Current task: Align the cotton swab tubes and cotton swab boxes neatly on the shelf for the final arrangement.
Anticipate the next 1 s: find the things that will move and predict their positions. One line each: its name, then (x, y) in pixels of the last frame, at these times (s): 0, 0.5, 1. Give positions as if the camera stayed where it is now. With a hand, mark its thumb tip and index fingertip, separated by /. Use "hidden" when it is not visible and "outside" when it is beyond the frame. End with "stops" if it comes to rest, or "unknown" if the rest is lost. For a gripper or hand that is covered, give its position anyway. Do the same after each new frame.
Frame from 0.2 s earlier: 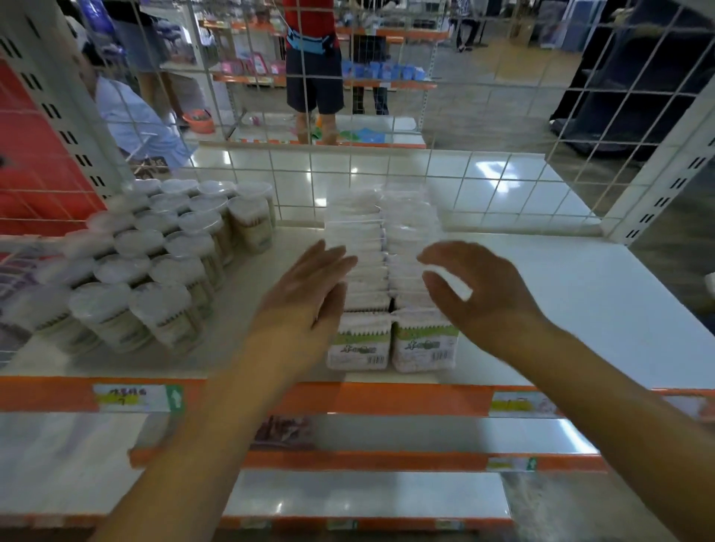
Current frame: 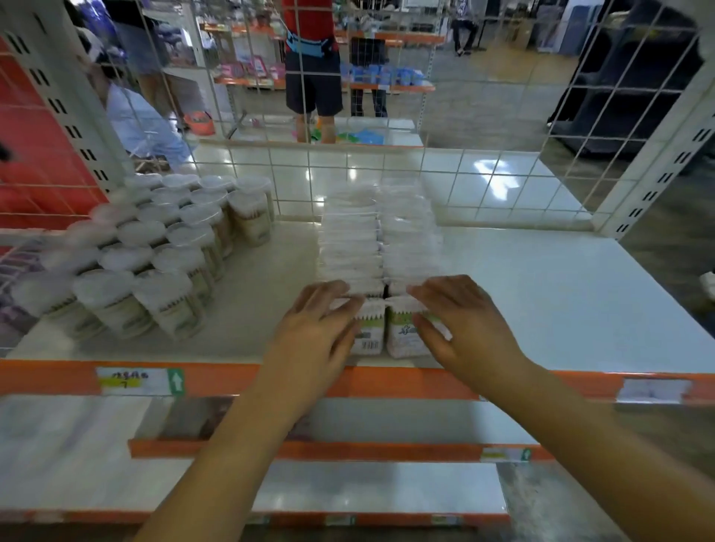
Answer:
left hand: (355, 320)/(359, 303) (349, 303)/(358, 299) (344, 306)/(356, 296)
right hand: (418, 312)/(413, 291) (417, 297)/(408, 293) (416, 295)/(406, 290)

